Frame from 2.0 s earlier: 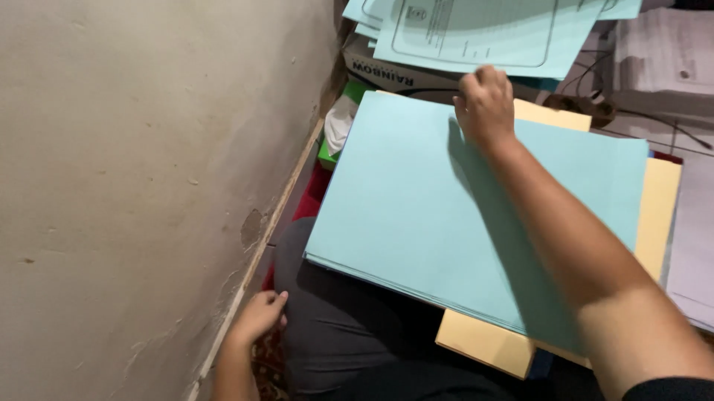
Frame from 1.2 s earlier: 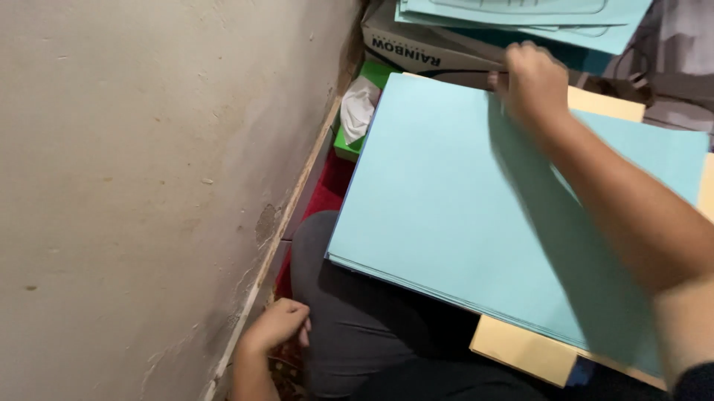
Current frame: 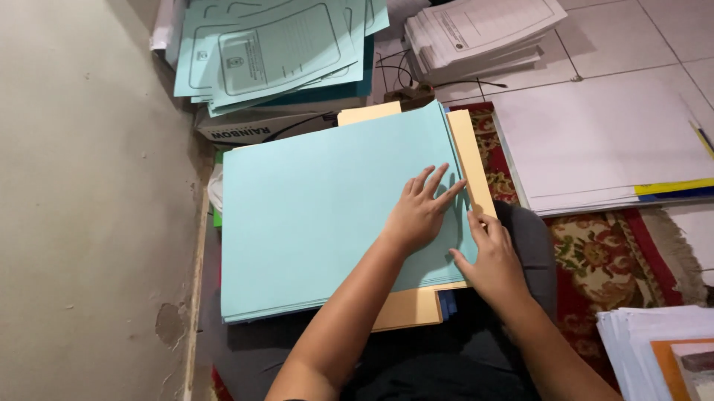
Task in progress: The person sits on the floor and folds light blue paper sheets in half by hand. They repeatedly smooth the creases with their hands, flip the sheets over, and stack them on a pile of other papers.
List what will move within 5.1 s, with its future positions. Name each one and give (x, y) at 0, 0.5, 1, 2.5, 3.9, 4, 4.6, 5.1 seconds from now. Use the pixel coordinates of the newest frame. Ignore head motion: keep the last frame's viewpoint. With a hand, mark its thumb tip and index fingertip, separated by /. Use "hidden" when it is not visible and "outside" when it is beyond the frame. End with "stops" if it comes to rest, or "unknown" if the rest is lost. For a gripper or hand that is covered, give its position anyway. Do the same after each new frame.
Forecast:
light blue printed paper folder: (340, 212) (331, 215) (329, 223) (332, 220) (330, 214) (333, 208) (335, 215) (328, 221)
left hand: (439, 203)/(464, 178) (434, 202)/(437, 197) (428, 203)/(428, 178) (419, 197)/(411, 169) (423, 161)/(418, 138) (422, 174)/(418, 151) (420, 185)/(414, 159) (411, 216)/(415, 188)
right hand: (452, 254)/(468, 211) (457, 252)/(453, 227) (447, 233)/(439, 202) (421, 165)/(420, 138) (445, 228)/(441, 196) (441, 202)/(437, 175) (433, 175)/(428, 148) (459, 257)/(469, 228)

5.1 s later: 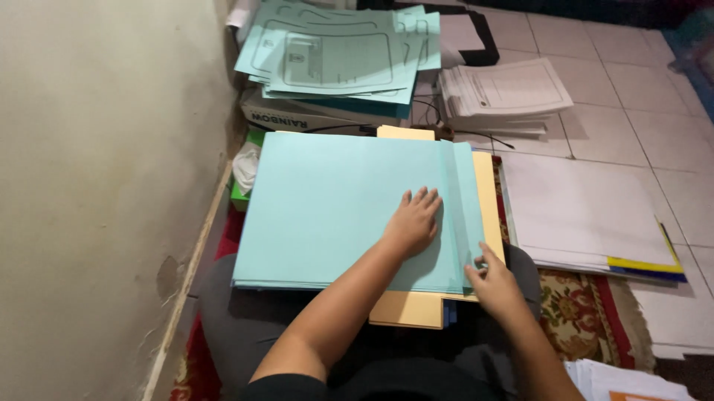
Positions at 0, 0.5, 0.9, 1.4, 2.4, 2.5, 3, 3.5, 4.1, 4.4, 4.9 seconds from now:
light blue printed paper folder: (357, 209) (367, 211) (373, 207) (380, 220) (382, 219) (379, 220) (377, 223) (379, 221) (374, 228) (374, 220) (376, 217)
left hand: (432, 224)/(439, 201) (406, 260)/(422, 248) (381, 250)/(398, 239) (332, 221)/(357, 233) (388, 184)/(381, 164) (389, 186)/(380, 165) (386, 184)/(379, 162) (387, 183)/(379, 162) (328, 166)/(313, 149) (334, 220)/(321, 195) (342, 232)/(330, 205)
right hand: (466, 271)/(478, 248) (491, 261)/(494, 245) (489, 245)/(496, 237) (379, 303)/(382, 272) (406, 246)/(416, 217) (402, 231)/(409, 201) (388, 174)/(390, 149) (414, 245)/(414, 214) (384, 168)/(389, 146) (405, 204)/(410, 179) (406, 243)/(419, 212)

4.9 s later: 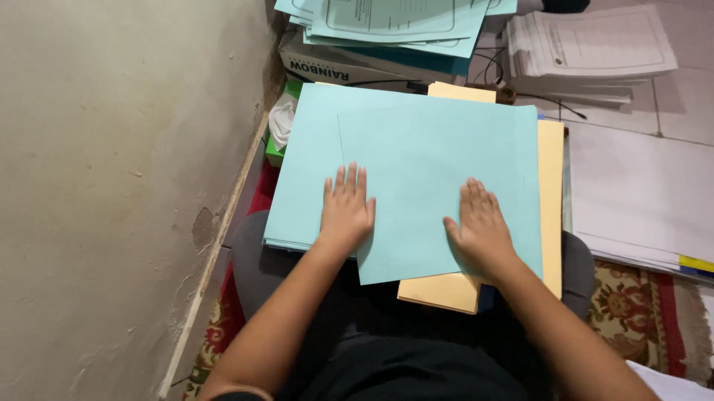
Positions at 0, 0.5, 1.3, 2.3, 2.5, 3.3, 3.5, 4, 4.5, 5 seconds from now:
light blue printed paper folder: (413, 187) (413, 193) (413, 189) (409, 193) (409, 192) (413, 178) (414, 184) (416, 197) (412, 184) (426, 202)
left hand: (375, 200)/(364, 170) (382, 117)/(377, 97) (389, 236)/(390, 207) (366, 123)/(350, 104) (354, 135)/(337, 116) (370, 163)/(351, 139) (382, 134)/(364, 113) (376, 138)/(361, 118) (370, 273)/(384, 235) (379, 281)/(407, 269)
right hand: (443, 219)/(461, 187) (404, 124)/(405, 99) (454, 208)/(464, 176) (415, 120)/(424, 96) (430, 133)/(439, 108) (437, 193)/(452, 162) (422, 144)/(436, 117) (432, 142)/(444, 119) (473, 207)/(472, 186) (498, 209)/(498, 202)

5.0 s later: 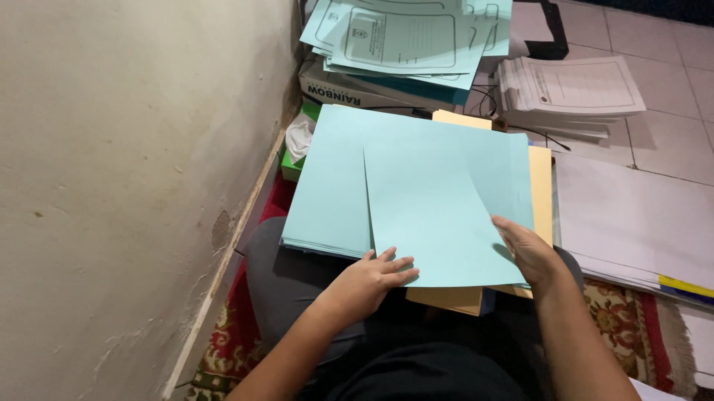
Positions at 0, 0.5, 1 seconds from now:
light blue printed paper folder: (431, 212) (420, 138) (395, 212)
left hand: (388, 282)/(415, 271) (399, 276)/(407, 241) (381, 247)/(375, 236)
right hand: (496, 222)/(495, 217) (487, 215)/(473, 196) (505, 251)/(498, 236)

